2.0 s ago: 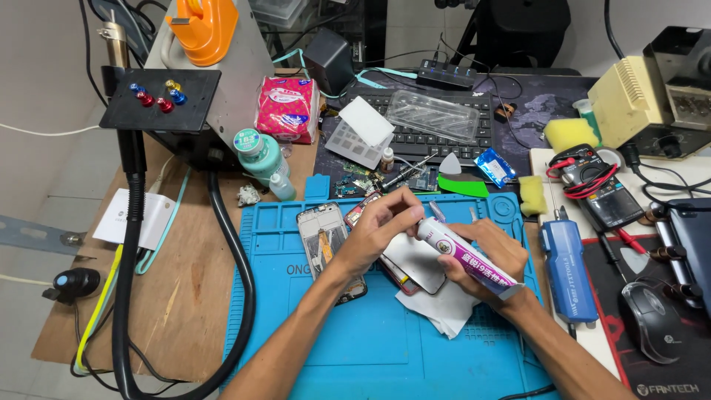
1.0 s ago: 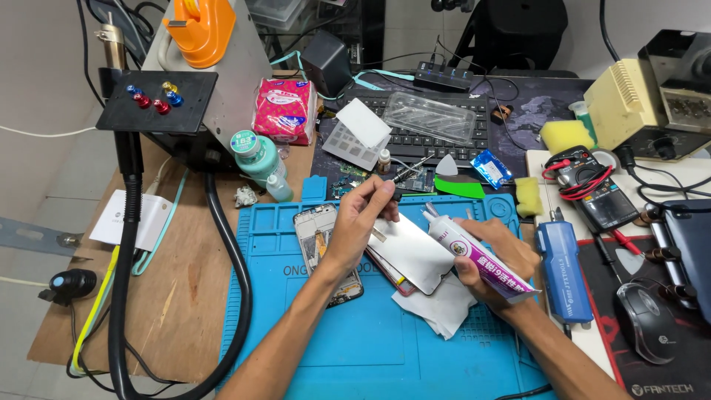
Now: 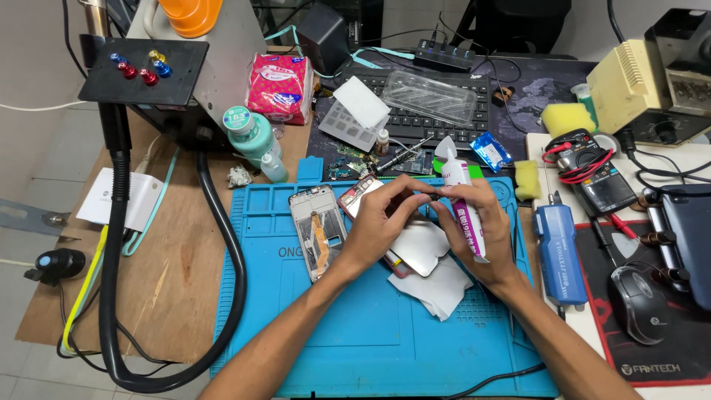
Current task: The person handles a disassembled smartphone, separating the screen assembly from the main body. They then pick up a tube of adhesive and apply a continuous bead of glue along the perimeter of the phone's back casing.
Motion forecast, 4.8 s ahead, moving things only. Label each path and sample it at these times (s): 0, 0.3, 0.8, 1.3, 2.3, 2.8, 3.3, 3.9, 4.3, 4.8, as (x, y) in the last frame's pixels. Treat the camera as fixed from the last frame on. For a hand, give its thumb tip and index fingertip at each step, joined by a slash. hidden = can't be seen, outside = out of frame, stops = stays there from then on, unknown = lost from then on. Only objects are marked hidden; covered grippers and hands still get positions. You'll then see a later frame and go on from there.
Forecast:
white and purple adhesive tube: (464, 209) (470, 189) (446, 214) (381, 292) (425, 281) (477, 266) (494, 220) (489, 216) stops
grey phone casing with black rim: (319, 233) (319, 233) (319, 233) (322, 238) (336, 227) (414, 245) (426, 213) (422, 211) (421, 210) (406, 190)
left hand: (429, 193)/(439, 186) (401, 173)/(412, 170) (323, 183)/(327, 178) (303, 193)/(308, 185) (325, 160)/(338, 159) (438, 190)/(449, 190) (410, 197)/(421, 182) (400, 187)/(412, 182) (399, 186)/(412, 183) (382, 172)/(395, 169)
right hand: (437, 205)/(446, 189) (454, 191)/(453, 170) (431, 215)/(426, 199) (391, 292)/(356, 291) (385, 302)/(410, 280) (446, 250)/(462, 269) (454, 205)/(489, 192) (451, 202)/(479, 185) (452, 199)/(479, 181) (453, 199)/(479, 179)

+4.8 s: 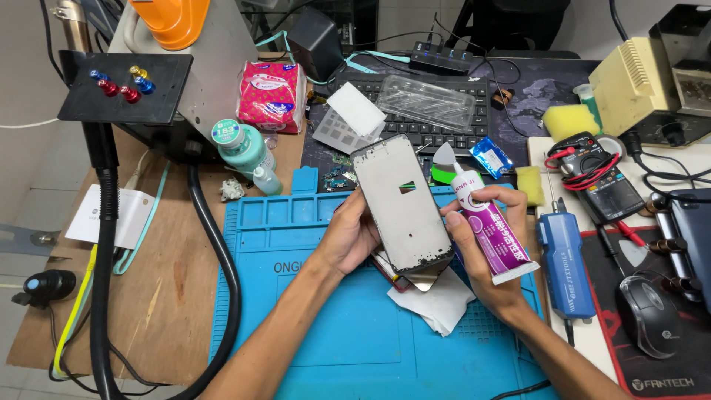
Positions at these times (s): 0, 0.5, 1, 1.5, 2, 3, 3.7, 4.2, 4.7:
white and purple adhesive tube: (492, 227) (493, 222) (496, 222) (516, 220) (493, 237) (478, 252) stops
grey phone casing with black rim: (402, 204) (408, 207) (412, 221) (416, 212) (413, 213) (419, 225) (426, 241) stops
left hand: (378, 184)/(392, 180) (392, 216)/(399, 208) (396, 190)/(440, 181) (372, 178)/(430, 171) (370, 179)/(431, 171) (373, 186)/(444, 191) (389, 195)/(460, 206) stops
right hand: (451, 213)/(479, 192) (453, 207)/(481, 189) (456, 207)/(484, 187) (520, 222)/(514, 183) (493, 243)/(485, 204) (470, 261)/(467, 221) (463, 252)/(458, 216) (465, 254)/(465, 225) (463, 254)/(465, 228)

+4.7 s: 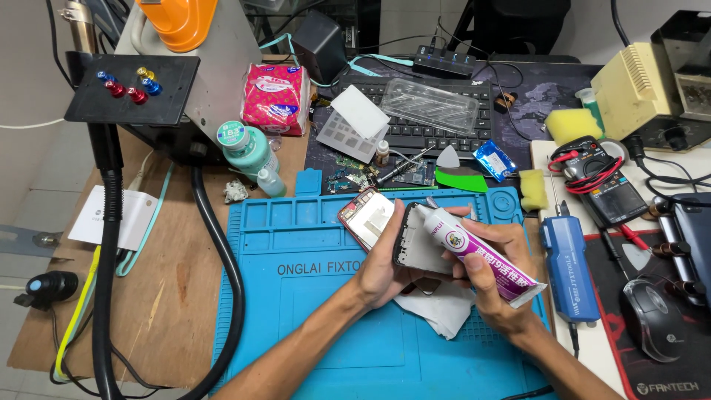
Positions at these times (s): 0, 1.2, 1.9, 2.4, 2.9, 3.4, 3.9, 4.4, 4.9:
white and purple adhesive tube: (481, 254) (479, 255) (480, 257) (478, 257) (473, 264) (462, 280) stops
grey phone casing with black rim: (432, 244) (431, 245) (432, 246) (433, 247) (434, 262) (432, 271) stops
left hand: (400, 200)/(467, 210) (402, 199)/(467, 210) (400, 199)/(467, 212) (403, 199)/(468, 211) (404, 200)/(466, 230) (410, 206)/(468, 236) (412, 207)/(469, 238) stops
right hand: (470, 255)/(471, 229) (470, 257)/(471, 230) (470, 257)/(472, 230) (468, 257)/(469, 228) (465, 265)/(456, 239) (454, 284)/(444, 252) stops

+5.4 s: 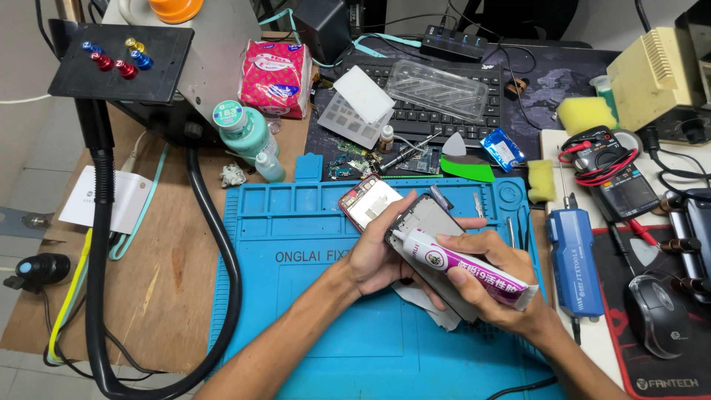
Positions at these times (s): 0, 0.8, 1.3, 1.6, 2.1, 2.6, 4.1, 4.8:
white and purple adhesive tube: (465, 268) (470, 264) (468, 265) (473, 260) (471, 260) (471, 260) (492, 246) (487, 251)
left hand: (417, 191)/(481, 224) (417, 191)/(482, 222) (417, 190)/(483, 221) (416, 193)/(482, 220) (415, 191)/(481, 219) (416, 190)/(482, 221) (410, 193)/(454, 232) (412, 194)/(457, 229)
right hand: (456, 274)/(449, 241) (458, 269)/(453, 235) (457, 271)/(451, 240) (463, 263)/(460, 231) (459, 263)/(456, 233) (461, 264)/(456, 232) (477, 240)/(476, 218) (473, 247)/(473, 224)

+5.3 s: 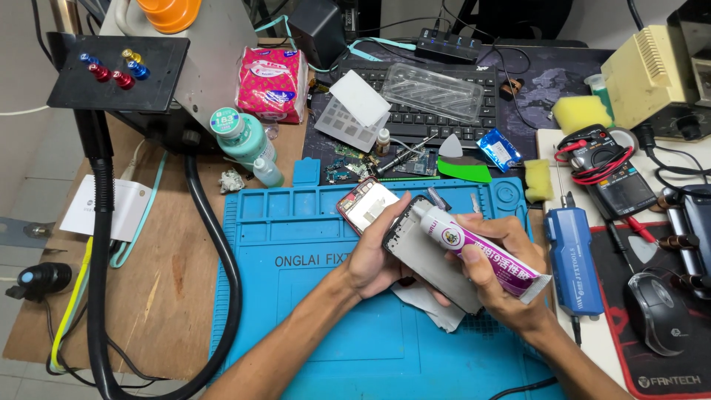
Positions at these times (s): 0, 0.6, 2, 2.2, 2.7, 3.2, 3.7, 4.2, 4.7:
white and purple adhesive tube: (482, 252) (481, 253) (478, 260) (478, 261) (478, 261) (477, 263) stops
left hand: (407, 195)/(452, 229) (410, 191)/(475, 218) stops
right hand: (465, 248)/(469, 229) (467, 248)/(469, 228) (465, 258)/(468, 232) (466, 256)/(467, 232) (466, 258)/(466, 233) (464, 259)/(463, 234) (462, 263)/(461, 235) stops

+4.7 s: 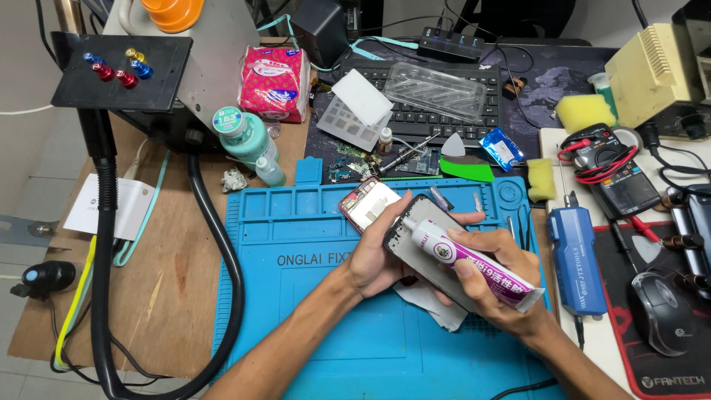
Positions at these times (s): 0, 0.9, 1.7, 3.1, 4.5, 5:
white and purple adhesive tube: (474, 263) (471, 267) (525, 238) (456, 280) (449, 280) (450, 278)
grey phone casing with black rim: (438, 256) (437, 256) (442, 235) (429, 223) stops
left hand: (414, 191)/(480, 218) (413, 191)/(480, 219) (397, 180)/(465, 191) (407, 198)/(430, 214) stops
right hand: (462, 262)/(462, 236) (458, 266)/(458, 238) (516, 237)/(508, 201) (443, 282)/(436, 255) (437, 281)/(429, 253) (437, 281)/(429, 254)

